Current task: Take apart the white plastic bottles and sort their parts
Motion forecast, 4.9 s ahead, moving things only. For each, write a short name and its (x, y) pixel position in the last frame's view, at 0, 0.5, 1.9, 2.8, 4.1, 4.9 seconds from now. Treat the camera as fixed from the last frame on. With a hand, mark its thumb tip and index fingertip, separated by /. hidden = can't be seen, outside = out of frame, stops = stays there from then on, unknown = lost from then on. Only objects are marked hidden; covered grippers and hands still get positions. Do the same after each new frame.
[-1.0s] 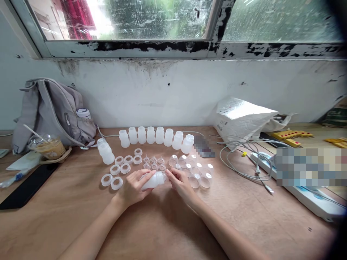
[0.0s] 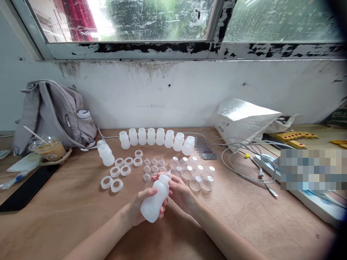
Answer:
white plastic bottle: (154, 201) (156, 196) (154, 190) (154, 193) (159, 194) (162, 186)
clear plastic cap: (177, 171) (177, 171) (176, 168) (170, 177) (169, 174) (163, 173)
left hand: (158, 188)/(169, 194) (162, 189)/(165, 188) (156, 181)/(158, 178) (158, 186)/(158, 183) (163, 189)/(165, 178) (163, 188)/(155, 167)
right hand: (168, 181)/(159, 177) (165, 178)/(159, 175) (183, 164)/(180, 160) (174, 174)/(173, 172) (170, 179)/(171, 163) (173, 175)/(169, 167)

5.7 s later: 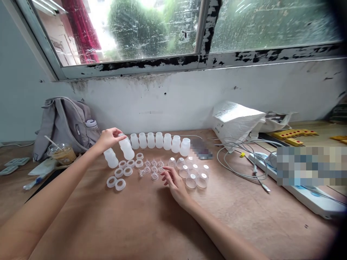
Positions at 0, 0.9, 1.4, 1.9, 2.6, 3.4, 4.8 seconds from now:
white plastic bottle: (127, 149) (118, 150) stops
white screw ring with clear teat: (123, 139) (115, 143) stops
clear plastic cap: (122, 136) (114, 140) stops
white screw ring: (120, 185) (120, 185) (120, 185) (120, 185) (122, 183) (129, 178) (147, 187)
clear silicone teat: (141, 173) (141, 173) (141, 173) (141, 173) (141, 173) (132, 182) (144, 184)
left hand: (126, 137)/(122, 135) (118, 142)/(110, 134) (118, 160)/(108, 155) (116, 159)/(102, 153) (126, 177)/(125, 179) (130, 179)/(131, 180) (147, 188)/(147, 185)
right hand: (166, 173)/(162, 169) (165, 173)/(162, 170) (165, 173)/(162, 170) (164, 174)/(161, 171) (153, 185)/(150, 187) (147, 186)/(144, 189) (156, 185)/(153, 186)

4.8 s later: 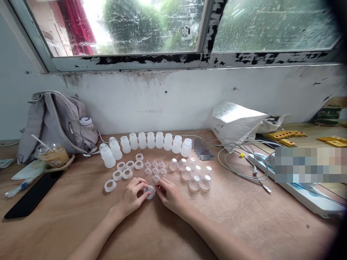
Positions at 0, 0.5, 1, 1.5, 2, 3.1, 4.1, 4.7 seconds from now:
white screw ring: (150, 191) (159, 180) (159, 181) (159, 185) (161, 179) (163, 181) (156, 178) (156, 177)
clear silicone teat: (151, 191) (160, 179) (159, 180) (159, 184) (161, 180) (163, 182) (158, 178) (157, 177)
left hand: (149, 191)/(149, 188) (157, 171)/(157, 173) (159, 178)/(159, 176) (158, 182)/(158, 185) (161, 181)/(160, 176) (162, 184)/(163, 178) (157, 174)/(158, 176) (154, 171)/(155, 179)
right hand: (159, 189)/(155, 189) (163, 179)/(160, 175) (162, 177)/(161, 176) (160, 181)/(162, 184) (163, 177)/(164, 178) (163, 180)/(167, 181) (162, 176)/(161, 181) (161, 176)/(163, 182)

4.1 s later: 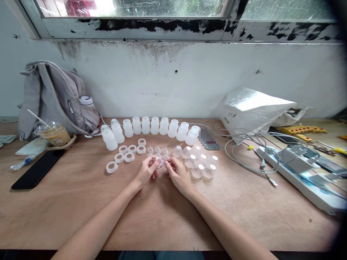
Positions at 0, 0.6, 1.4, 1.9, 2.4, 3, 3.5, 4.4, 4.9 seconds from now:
white plastic bottle: (128, 129) (128, 129) (128, 129) (128, 129) (128, 128) (139, 149) (152, 161) (154, 169) (154, 169)
white screw ring: (159, 163) (158, 163) (159, 161) (159, 161) (160, 161) (161, 160) (167, 157) (164, 166) (164, 166)
clear silicone teat: (161, 163) (161, 162) (163, 160) (164, 159) (164, 159) (166, 158) (171, 157) (168, 165) (168, 165)
left hand: (161, 160)/(161, 161) (158, 157)/(158, 164) (154, 153)/(157, 158) (144, 145)/(142, 143) (132, 128)/(127, 123) (144, 149)/(145, 147) (158, 168)/(152, 151) (156, 173)/(159, 161) (156, 174)/(158, 161)
right hand: (165, 162)/(164, 166) (165, 162)/(166, 168) (167, 161)/(167, 166) (168, 160)/(169, 166) (169, 160)/(169, 166) (170, 159)/(169, 165) (176, 157)/(175, 157) (172, 160)/(178, 171) (172, 160)/(176, 169)

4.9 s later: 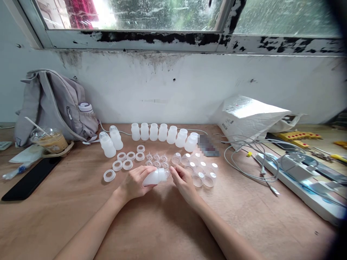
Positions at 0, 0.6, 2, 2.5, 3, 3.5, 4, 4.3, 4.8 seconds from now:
white plastic bottle: (152, 178) (154, 178) (154, 178) (164, 170) (172, 166) (168, 165) (148, 180) (145, 176) (149, 180)
white screw ring: (163, 175) (164, 172) (152, 163) (150, 160) (160, 153) (158, 151) (143, 162) (145, 159) (153, 164)
clear silicone teat: (168, 173) (168, 169) (151, 155) (146, 158) (154, 149) (153, 147) (141, 155) (145, 152) (155, 157)
white screw ring: (127, 165) (127, 165) (127, 165) (127, 165) (133, 162) (137, 166) stops
left hand: (155, 183)/(157, 170) (163, 187)/(159, 172) (158, 175)/(153, 165) (146, 166)/(147, 166) (139, 161)/(136, 160) (145, 165)/(144, 159) (144, 167)/(148, 164) (143, 164)/(143, 161) (148, 166)/(153, 166)
right hand: (171, 168)/(175, 177) (166, 173)/(162, 166) (166, 175)/(162, 162) (167, 173)/(166, 166) (178, 164)/(175, 162) (175, 165)/(171, 163) (169, 170)/(167, 164) (176, 164)/(177, 150) (176, 162)/(179, 153)

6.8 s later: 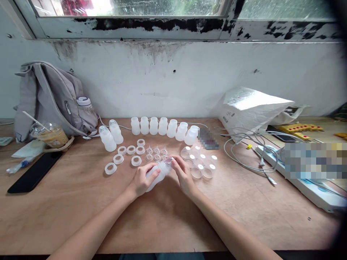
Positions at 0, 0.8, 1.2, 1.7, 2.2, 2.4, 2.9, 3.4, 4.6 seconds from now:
white plastic bottle: (155, 176) (155, 176) (155, 175) (157, 169) (156, 170) (157, 170) (155, 163) (126, 127) (125, 129)
white screw ring: (165, 166) (164, 165) (164, 165) (164, 159) (157, 161) (158, 161) (152, 148) (123, 118) (123, 120)
clear silicone teat: (169, 162) (168, 162) (168, 162) (167, 154) (158, 155) (158, 155) (152, 143) hidden (122, 117)
clear plastic cap: (169, 163) (168, 163) (168, 163) (166, 155) (158, 158) (158, 158) (152, 144) (123, 116) (122, 117)
left hand: (160, 170)/(163, 168) (160, 168)/(159, 161) (159, 168)/(160, 161) (161, 175)/(159, 160) (161, 176)/(157, 160) (160, 176)/(157, 156) (155, 144)/(154, 138) (126, 115)/(123, 113) (138, 155)/(137, 152)
right hand: (173, 160)/(167, 159) (172, 160)/(165, 158) (171, 161)/(163, 161) (174, 159)/(164, 160) (172, 159)/(163, 163) (171, 160)/(163, 163) (171, 160)/(163, 163) (169, 159)/(162, 164) (163, 164)/(161, 164)

